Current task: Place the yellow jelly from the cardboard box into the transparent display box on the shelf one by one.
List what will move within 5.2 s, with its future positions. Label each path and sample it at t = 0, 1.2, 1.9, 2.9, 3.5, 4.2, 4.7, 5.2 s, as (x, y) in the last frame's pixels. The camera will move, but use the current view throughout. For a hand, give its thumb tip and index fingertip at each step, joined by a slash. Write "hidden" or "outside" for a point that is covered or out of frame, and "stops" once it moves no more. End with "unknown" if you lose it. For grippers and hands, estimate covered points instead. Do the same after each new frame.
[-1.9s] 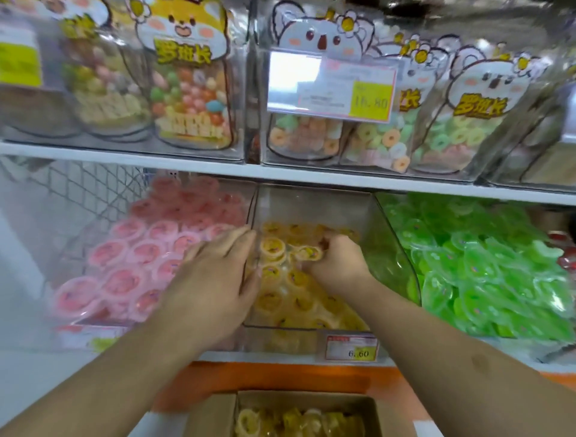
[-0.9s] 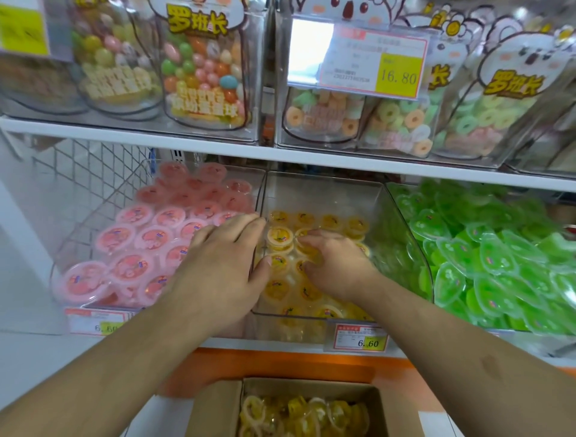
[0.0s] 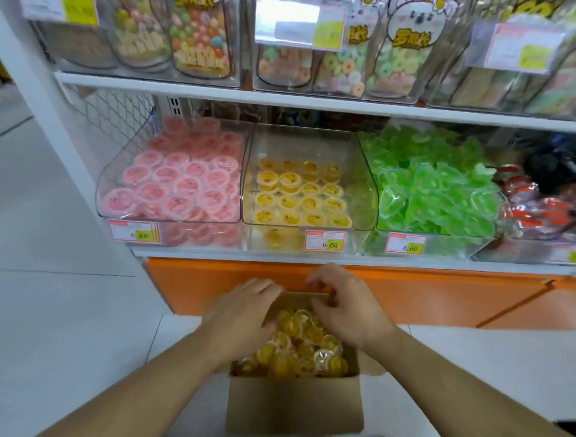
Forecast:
yellow jelly cup: hidden (269, 339) (269, 318) (290, 211) (313, 178) (315, 181) hidden hidden
yellow jelly cup: hidden (299, 330) (293, 315) (323, 218) (368, 183) (366, 188) (361, 187) (353, 179)
left hand: (286, 313)/(288, 288) (270, 343)/(275, 332) (283, 327)/(276, 313) (302, 234)/(297, 197) (328, 193)/(319, 168) (313, 188)/(318, 176) (334, 161)/(337, 164) (353, 181)/(348, 165)
right hand: (316, 299)/(304, 287) (298, 333)/(295, 314) (299, 325)/(296, 311) (310, 234)/(324, 210) (361, 200)/(367, 171) (362, 207)/(368, 178) (356, 208)/(361, 178) (352, 196)/(362, 166)

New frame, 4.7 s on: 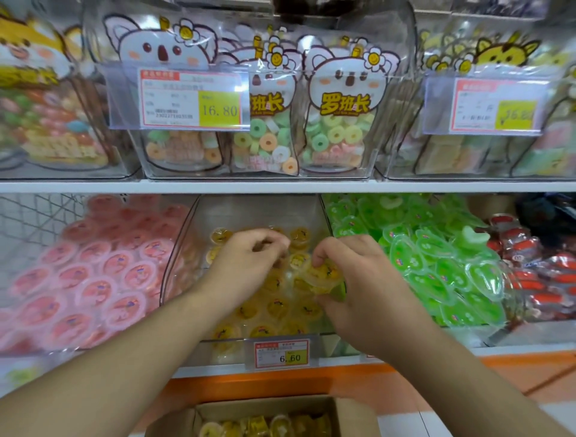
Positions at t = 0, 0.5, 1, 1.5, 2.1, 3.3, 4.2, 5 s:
yellow jelly cup: (322, 275) (310, 267) (292, 258) (296, 250) (303, 253) stops
left hand: (287, 240)/(292, 243) (305, 276)/(302, 250) (300, 282)/(294, 248) (304, 267)/(299, 239) (296, 261)/(306, 245) (261, 327)/(274, 308) outside/(259, 417) (251, 431)/(245, 428)
right hand: (318, 306)/(317, 269) (310, 292)/(316, 255) (334, 287)/(328, 253) (343, 291)/(334, 261) (343, 290)/(335, 263) (310, 357)/(306, 329) outside outside

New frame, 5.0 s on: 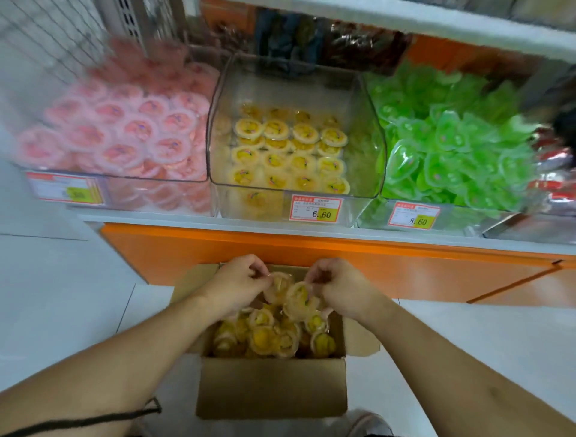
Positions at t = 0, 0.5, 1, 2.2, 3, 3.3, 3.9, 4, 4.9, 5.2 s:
yellow jelly cup: (301, 298) (292, 246) (264, 119) hidden (246, 146) stops
yellow jelly cup: (277, 287) (268, 236) (212, 125) (251, 114) (281, 150) (277, 151) stops
left hand: (274, 275)/(269, 273) (283, 256)/(279, 225) (225, 146)/(212, 106) (257, 129)/(254, 98) (243, 142)/(232, 83) (242, 145)/(232, 88) (237, 149)/(230, 94) (237, 150)/(232, 96) (259, 308)/(258, 290) (276, 333)/(281, 311)
right hand: (308, 290)/(303, 288) (290, 281)/(285, 232) (251, 125)/(274, 112) (257, 150)/(255, 91) (276, 165)/(289, 147) (283, 164)/(280, 146) (276, 170)/(269, 145) (276, 169)/(269, 146) (302, 304)/(292, 294) (320, 327)/(303, 309)

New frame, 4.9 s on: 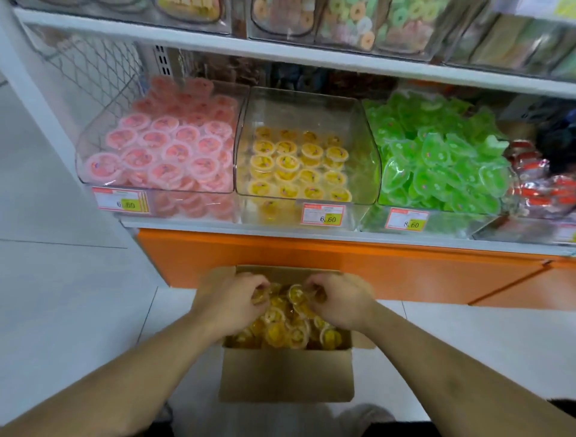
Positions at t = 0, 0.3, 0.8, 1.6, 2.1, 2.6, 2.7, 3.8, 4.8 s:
yellow jelly cup: hidden hidden (279, 322) (294, 223) (291, 191) (296, 182) (300, 174) (311, 168) hidden
yellow jelly cup: hidden hidden (318, 310) (330, 228) (327, 191) (345, 172) (359, 157) (369, 152) (354, 147)
left hand: (275, 301)/(274, 286) (288, 327)/(292, 307) (285, 318)/(286, 307) (286, 206)/(306, 217) (288, 188)/(298, 161) (314, 199)/(306, 164) (319, 192)/(311, 156) (311, 176)/(319, 156) (352, 143)/(349, 130)
right hand: (312, 298)/(303, 289) (328, 322)/(312, 307) (323, 315)/(315, 308) (340, 223)/(315, 223) (325, 184)/(311, 174) (329, 184)/(335, 155) (344, 164)/(356, 136) (352, 164)/(364, 134) (354, 167)/(363, 129)

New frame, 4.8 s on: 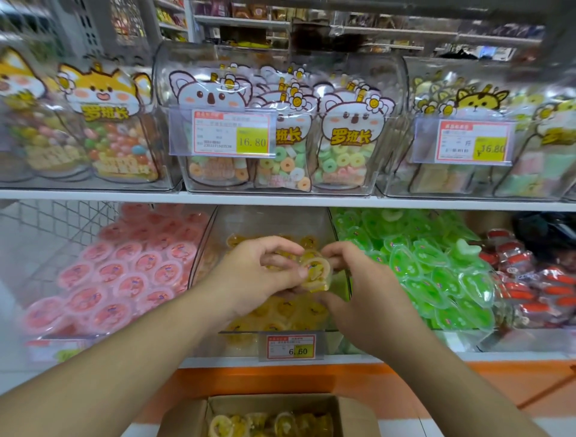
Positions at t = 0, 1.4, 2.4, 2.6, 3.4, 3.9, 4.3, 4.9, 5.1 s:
yellow jelly cup: hidden hidden hidden hidden outside outside (287, 424) (257, 294) (241, 304)
yellow jelly cup: hidden hidden hidden hidden outside outside (248, 426) (175, 323) (161, 312)
left hand: (308, 273)/(306, 256) (313, 283)/(314, 267) (283, 335)/(290, 329) (258, 429)/(258, 419) outside outside (253, 425)/(257, 410) (171, 337)/(179, 309) (156, 322)/(162, 293)
right hand: (316, 295)/(319, 255) (347, 290)/(339, 257) (328, 343)/(314, 318) (299, 412)/(284, 393) outside outside (290, 418)/(284, 404) (264, 300)/(257, 286) (246, 304)/(239, 292)

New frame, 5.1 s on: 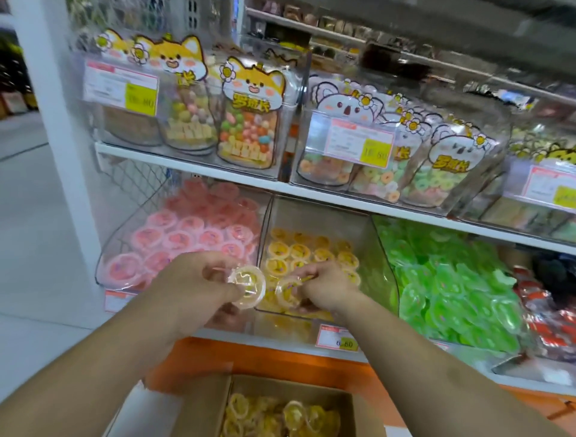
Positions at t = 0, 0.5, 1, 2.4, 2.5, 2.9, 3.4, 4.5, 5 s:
yellow jelly cup: (291, 292) (280, 294) hidden (274, 289) stops
yellow jelly cup: (246, 286) (250, 289) (300, 280) (301, 290) stops
yellow jelly cup: hidden hidden hidden hidden hidden hidden hidden (286, 427) (347, 395)
yellow jelly cup: hidden hidden hidden hidden hidden hidden hidden (310, 428) (363, 390)
left hand: (242, 294)/(248, 269) (243, 296)/(251, 276) (294, 277)/(290, 268) (271, 299)/(277, 261) (271, 300)/(278, 261) (301, 331)/(310, 309) outside/(280, 415) (293, 423)/(295, 423) (355, 431)/(336, 388)
right hand: (296, 293)/(290, 281) (276, 285)/(288, 293) (308, 289)/(307, 277) (319, 299)/(302, 296) (320, 299)/(302, 295) (341, 312)/(335, 309) (319, 428)/(308, 414) (304, 436)/(308, 410) (366, 379)/(353, 382)

